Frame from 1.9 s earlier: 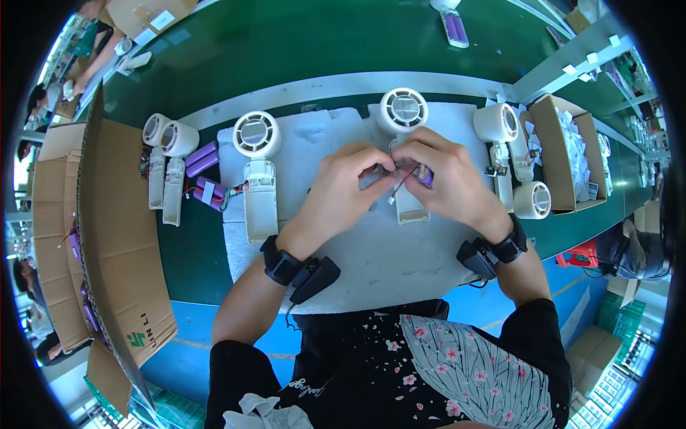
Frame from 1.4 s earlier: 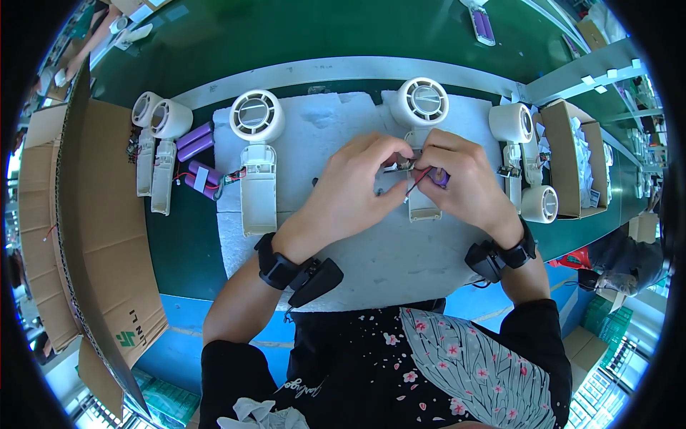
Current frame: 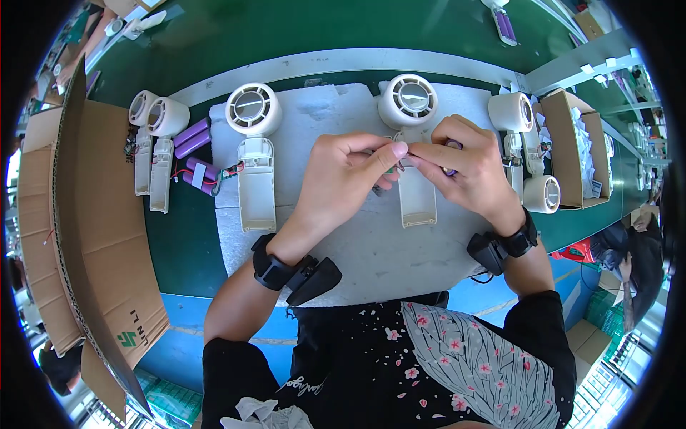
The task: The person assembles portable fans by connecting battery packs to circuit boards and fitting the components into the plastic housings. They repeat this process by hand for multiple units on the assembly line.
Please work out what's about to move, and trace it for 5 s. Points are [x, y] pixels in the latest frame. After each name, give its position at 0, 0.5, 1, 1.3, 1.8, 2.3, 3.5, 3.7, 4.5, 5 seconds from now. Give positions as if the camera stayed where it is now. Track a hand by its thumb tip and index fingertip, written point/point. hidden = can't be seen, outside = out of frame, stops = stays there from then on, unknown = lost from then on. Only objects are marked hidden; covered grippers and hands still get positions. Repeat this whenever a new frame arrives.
purple battery pack: [451, 159] [447, 161] [450, 162] [449, 163] [445, 170] [438, 163] [443, 154] [447, 157] [446, 165] [454, 172]
small green circuit board: [388, 172] [387, 155] [388, 142] [390, 141] [394, 145] [404, 144] [409, 142] [409, 145] [404, 144] [419, 154]
left hand: [400, 151]/[401, 154] [399, 162]/[399, 148] [395, 165]/[394, 129] [394, 164]/[390, 131] [394, 166]/[397, 135] [389, 162]/[400, 128] [400, 164]/[401, 138] [404, 169]/[402, 131] [403, 164]/[405, 132] [400, 159]/[419, 148]
right hand: [415, 161]/[413, 149] [410, 163]/[405, 155] [413, 162]/[406, 155] [413, 165]/[407, 157] [415, 166]/[416, 162] [408, 161]/[411, 131] [412, 152]/[411, 126] [418, 152]/[417, 128] [421, 156]/[420, 140] [436, 184]/[427, 152]

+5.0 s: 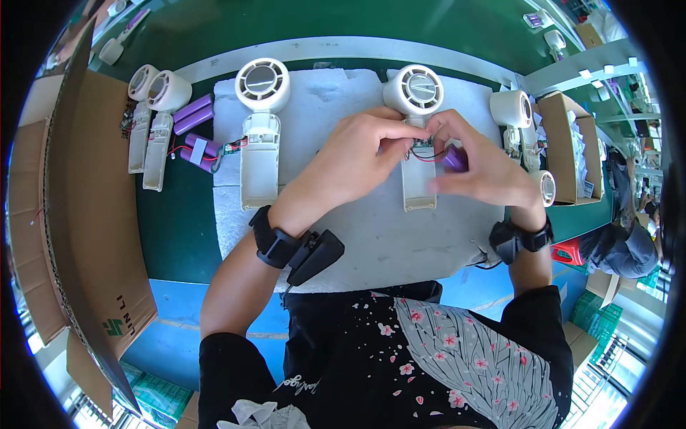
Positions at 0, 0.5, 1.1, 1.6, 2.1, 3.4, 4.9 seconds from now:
purple battery pack: [456, 160] [453, 163] [452, 164] [450, 164] [456, 161] [425, 184] [414, 171]
small green circuit board: [421, 142] [410, 144] [411, 145] [411, 145] [413, 145] [413, 138] [405, 140]
left hand: [403, 145]/[422, 135] [404, 158]/[420, 140] [401, 157]/[420, 139] [400, 158]/[420, 140] [398, 154]/[418, 134] [405, 149]/[416, 135] [409, 173]/[417, 129]
right hand: [436, 172]/[429, 140] [466, 173]/[469, 153] [459, 174]/[463, 167] [458, 171]/[462, 164] [549, 142]/[553, 122] [431, 222]/[420, 154] [420, 209]/[412, 153]

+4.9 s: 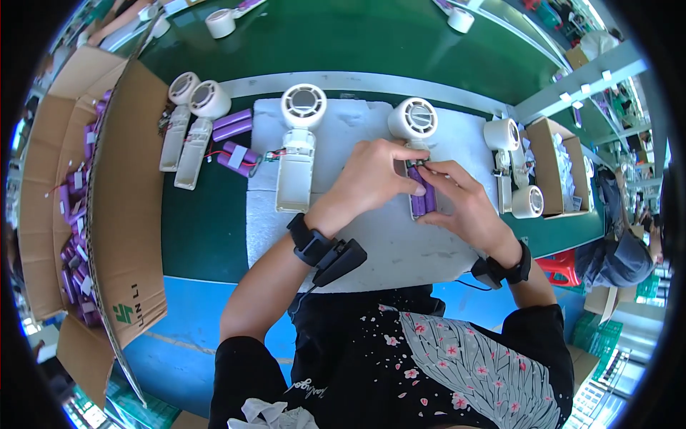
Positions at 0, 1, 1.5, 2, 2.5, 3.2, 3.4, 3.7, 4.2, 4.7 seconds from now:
white portable fan housing: [418, 149] [426, 21] stops
white portable fan housing: [299, 142] [360, 136] [408, 139] [413, 143] stops
purple battery pack: [422, 191] [429, 35] stops
purple battery pack: [238, 159] [238, 159] [238, 159] [282, 162] [469, 175] [438, 158] [434, 162] [435, 164] [429, 168] [438, 164]
small green circuit board: [269, 157] [269, 157] [269, 157] [269, 157] [383, 159] [397, 154] [392, 157] [392, 154] [394, 157] [401, 152]
left hand: [419, 191]/[425, 154] [365, 109]/[341, 83] [306, 140]/[275, 104] [302, 185]/[278, 137] [400, 172]/[397, 140] [399, 166]/[404, 149] [395, 166]/[402, 149] [375, 161]/[392, 148] [397, 168]/[407, 155] [408, 161]/[402, 157]
right hand: [427, 224]/[421, 173] [416, 143]/[416, 113] [405, 149]/[424, 99] [425, 137]/[426, 108] [434, 138]/[430, 135] [410, 163]/[413, 155] [407, 167]/[412, 161] [411, 170]/[415, 165] stops

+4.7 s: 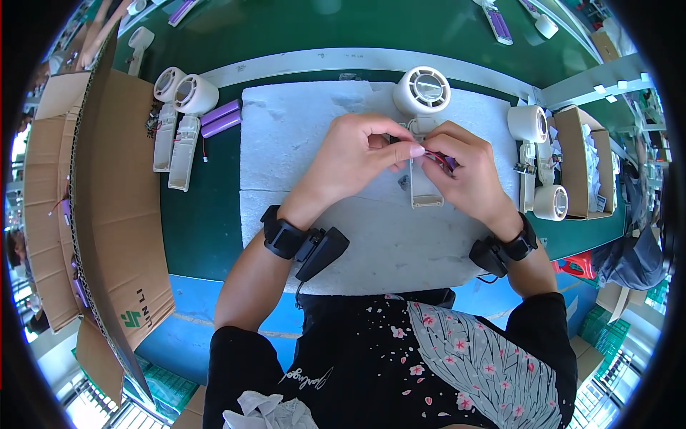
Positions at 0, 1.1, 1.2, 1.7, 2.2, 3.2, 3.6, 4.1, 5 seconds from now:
purple battery pack: [449, 164] [454, 169] [453, 169] [454, 169] [454, 159] [461, 153] [461, 159] [459, 160] [475, 177]
small green circuit board: [411, 139] [402, 143] [401, 142] [411, 139] [422, 142] [421, 141] [417, 147] [416, 146] [425, 151]
left hand: [417, 152]/[411, 146] [402, 164]/[411, 135] [401, 162]/[409, 131] [402, 158]/[414, 130] [406, 155]/[415, 128] [417, 165]/[419, 129] [416, 166]/[420, 133] [415, 161]/[416, 130] [417, 162]/[435, 142]
right hand: [425, 161]/[426, 152] [422, 162]/[423, 157] [422, 161]/[425, 157] [424, 162]/[429, 160] [421, 156]/[428, 131] [428, 150]/[428, 128] [434, 155]/[431, 139] [431, 149]/[432, 136] [468, 189]/[462, 148]

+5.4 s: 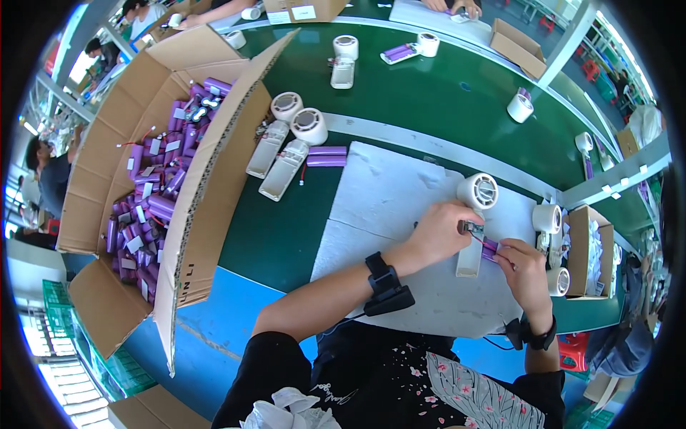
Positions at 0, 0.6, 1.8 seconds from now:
right hand: [500, 258]/[503, 253] [503, 259]/[505, 254] [543, 243]/[547, 216]

